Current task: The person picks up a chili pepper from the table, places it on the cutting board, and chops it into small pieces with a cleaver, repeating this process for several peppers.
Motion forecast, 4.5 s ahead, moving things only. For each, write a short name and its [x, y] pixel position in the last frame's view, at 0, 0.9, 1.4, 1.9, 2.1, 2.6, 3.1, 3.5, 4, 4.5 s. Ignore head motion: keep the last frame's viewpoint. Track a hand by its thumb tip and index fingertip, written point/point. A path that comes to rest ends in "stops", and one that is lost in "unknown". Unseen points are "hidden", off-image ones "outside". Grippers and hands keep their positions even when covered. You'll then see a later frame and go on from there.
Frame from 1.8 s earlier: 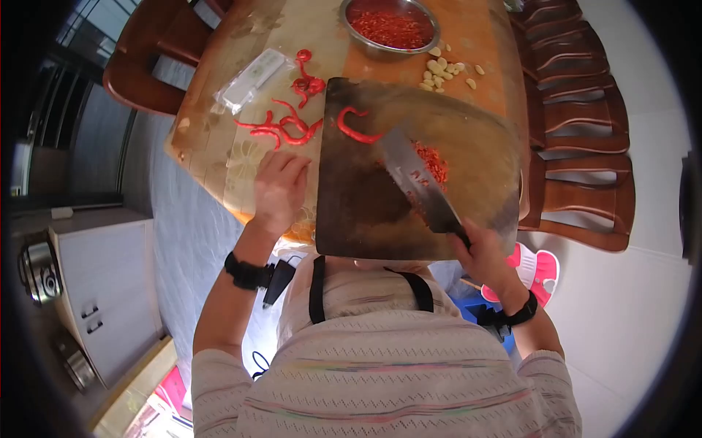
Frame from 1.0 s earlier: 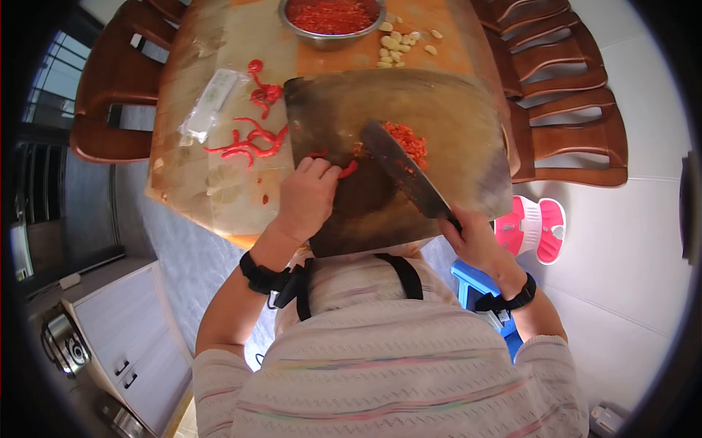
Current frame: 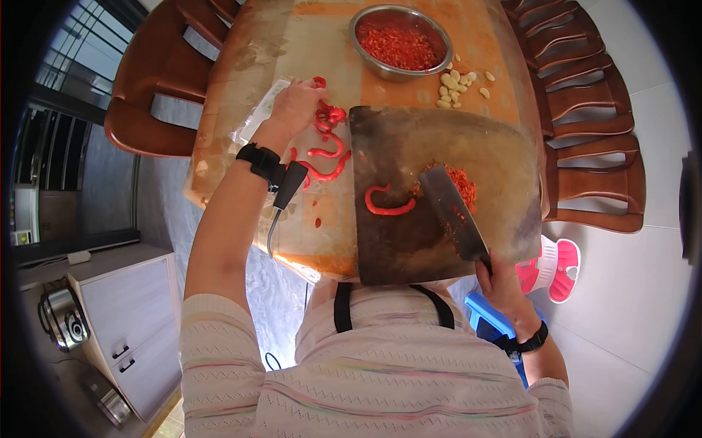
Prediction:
steel cleaver with black handle: [454, 215] [454, 215] [457, 213] [461, 217] [452, 228] [414, 251] [470, 216] [471, 235] [454, 236] [476, 211]
long wavy red chili pepper: [327, 176] [338, 166] [301, 141] [407, 251] [400, 242] [408, 223] [414, 233] [415, 230] [413, 241] [414, 244]
thin tapered red chili piece: hidden hidden hidden hidden hidden hidden [287, 220] [312, 202] stops
left hand: [313, 105]/[323, 97] [331, 177]/[331, 168] [301, 163]/[294, 147] [404, 263]/[405, 249] [375, 253]/[376, 243] [379, 250]/[377, 247] [348, 207]/[341, 205] [412, 239]/[411, 230] [404, 250]/[411, 241] [406, 248]/[413, 242]
right hand: [480, 264]/[481, 257] [480, 262]/[481, 257] [480, 261]/[483, 257] [485, 265]/[489, 262] [486, 281]/[491, 276] [451, 290]/[460, 282] [494, 268]/[498, 263] [496, 276]/[494, 275] [478, 281]/[479, 282] [502, 251]/[502, 246]

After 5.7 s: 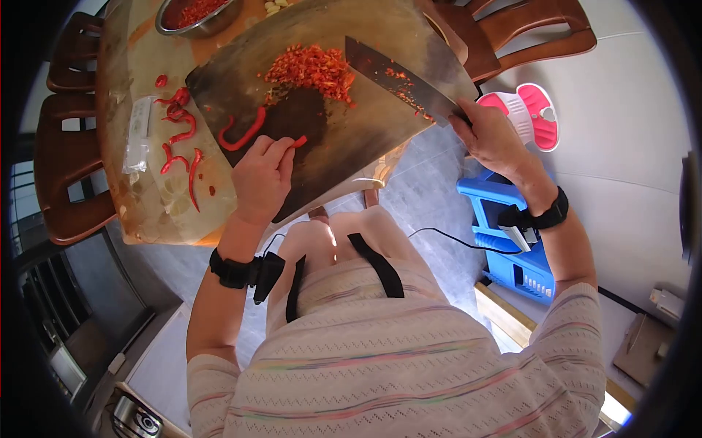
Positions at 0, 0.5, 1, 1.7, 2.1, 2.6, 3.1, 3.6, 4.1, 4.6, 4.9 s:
steel cleaver with black handle: [404, 83] [348, 73] [336, 70] [336, 79] [336, 72] [336, 104] [363, 85] [370, 153] [367, 154] [363, 159] [358, 155]
long wavy red chili pepper: [296, 143] [298, 142] [295, 141] [295, 144] [295, 146] [291, 172] [314, 140] stops
right hand: [455, 120]/[460, 118] [410, 54]/[412, 48] [395, 40]/[396, 34] [393, 56]/[398, 50] [398, 56]/[402, 53] [400, 85]/[404, 80] [425, 115]/[428, 114] [406, 183]/[406, 196] [401, 185]/[403, 196] [398, 191]/[397, 200] [395, 186]/[399, 197]

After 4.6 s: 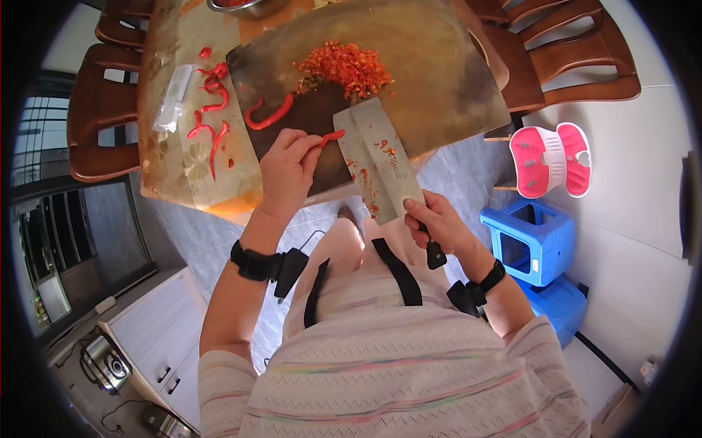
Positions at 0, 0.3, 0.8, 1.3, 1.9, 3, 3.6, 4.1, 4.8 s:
steel cleaver with black handle: [380, 162] [375, 157] [370, 162] [370, 164] [366, 155] [350, 167] [346, 165] [340, 170] [329, 168]
long wavy red chili pepper: [330, 137] [331, 133] [335, 137] [329, 138] [327, 133] [324, 137] [324, 135] [322, 134] [314, 128]
left hand: [319, 146]/[320, 139] [317, 143]/[321, 138] [316, 144]/[320, 137] [306, 147]/[307, 140] [306, 148]/[310, 141] [291, 151]/[294, 144] [287, 155]/[286, 147] [290, 156]/[288, 152] [291, 155]/[291, 155]
right hand: [407, 200]/[405, 211] [404, 195]/[407, 207] [400, 198]/[400, 210] [400, 198]/[403, 209] [401, 186]/[401, 197] [380, 201]/[381, 212] [377, 199]/[381, 211] [370, 206]/[376, 219] [356, 206]/[362, 219]

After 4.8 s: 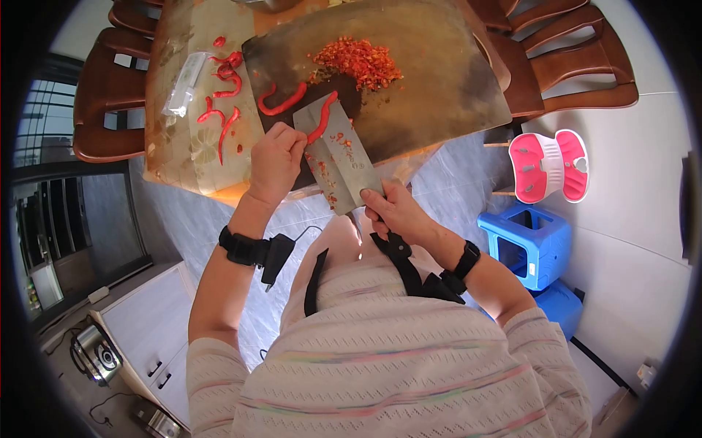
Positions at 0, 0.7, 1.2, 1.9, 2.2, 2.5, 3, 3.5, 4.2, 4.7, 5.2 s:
steel cleaver with black handle: [339, 154] [355, 143] [409, 106] [405, 100] [393, 93] [383, 89] [382, 87] [381, 89] [400, 105] [392, 144] [393, 150]
long wavy red chili pepper: [324, 118] [316, 115] [321, 119] [332, 108] [347, 109] [344, 111] [290, 88] [279, 98] stops
thin tapered red chili piece: [224, 132] [224, 132] [224, 132] [224, 132] [224, 132] [224, 132] [224, 132] [230, 118] [339, 125] [346, 128] [347, 127]
left hand: [302, 140]/[303, 140] [298, 142]/[297, 136] [300, 137]/[300, 130] [327, 122]/[319, 113] [342, 118]/[337, 110] [336, 118]/[332, 110] [283, 94]/[279, 87] [232, 120]/[227, 119] [338, 133]/[341, 120] stops
right hand: [363, 192]/[368, 206] [383, 185]/[385, 196] [440, 151]/[439, 162] [446, 140]/[454, 143] [440, 126]/[447, 127] [433, 119]/[441, 121] [432, 119]/[443, 119] [432, 122]/[441, 120] [433, 155]/[432, 156] [415, 184]/[414, 193] [419, 188]/[422, 198]

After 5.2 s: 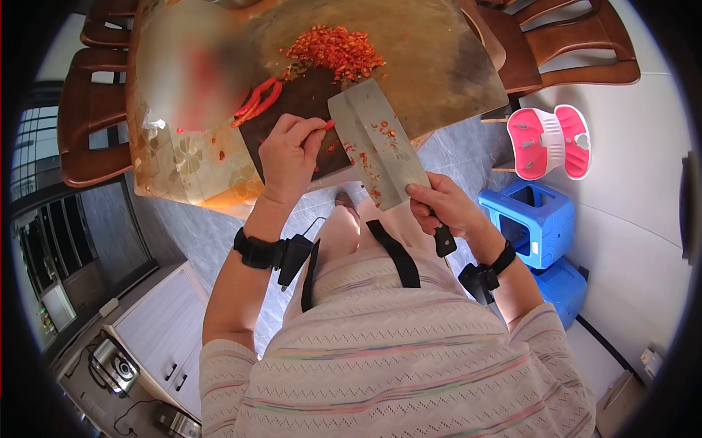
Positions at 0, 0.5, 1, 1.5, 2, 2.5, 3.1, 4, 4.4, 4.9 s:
steel cleaver with black handle: [378, 146] [375, 145] [371, 145] [368, 149] [356, 154] [345, 150] [338, 157] [379, 94] [347, 107] [344, 113]
thin tapered red chili piece: [327, 126] [328, 128] [327, 128] [317, 131] [317, 131] [311, 132] [308, 138] [296, 126] [279, 126] [265, 143]
left hand: [319, 132]/[321, 124] [319, 132]/[323, 126] [321, 133]/[322, 128] [298, 143]/[298, 136] [295, 141]/[296, 134] [283, 145]/[282, 138] [272, 150]/[272, 146] [263, 141]/[262, 130] [269, 144]/[269, 140] [255, 158]/[252, 154]

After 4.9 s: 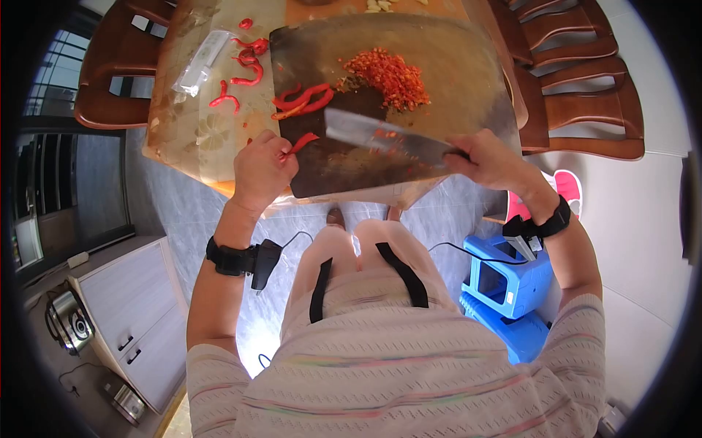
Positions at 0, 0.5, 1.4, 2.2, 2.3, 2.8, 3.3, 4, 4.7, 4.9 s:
steel cleaver with black handle: [389, 139] [393, 100] [394, 104] [394, 103] [393, 103] [395, 101] [424, 124] [409, 131] [421, 150] [444, 126]
thin tapered red chili piece: [299, 143] [315, 116] [305, 120] stops
plump curled red chili pepper: [258, 46] [258, 46] [258, 46] [248, 42] [248, 40] [333, 111] [362, 123] [353, 135] [327, 143] [351, 112]
left hand: [290, 156]/[287, 151] [295, 107]/[289, 104] [233, 78]/[234, 81] [233, 53]/[232, 47] [233, 50]/[231, 45] [324, 126]/[318, 125] [362, 136]/[356, 138] [352, 147]/[343, 146] [314, 146]/[310, 135] [345, 113]/[348, 99]
right hand: [449, 164]/[453, 161] [440, 138]/[447, 139] [441, 144]/[443, 137] [438, 146]/[446, 144] [437, 145]/[446, 144] [440, 143]/[448, 142] [482, 154]/[487, 151] [469, 147]/[476, 141] [480, 166]/[484, 162] [493, 151]/[498, 148]

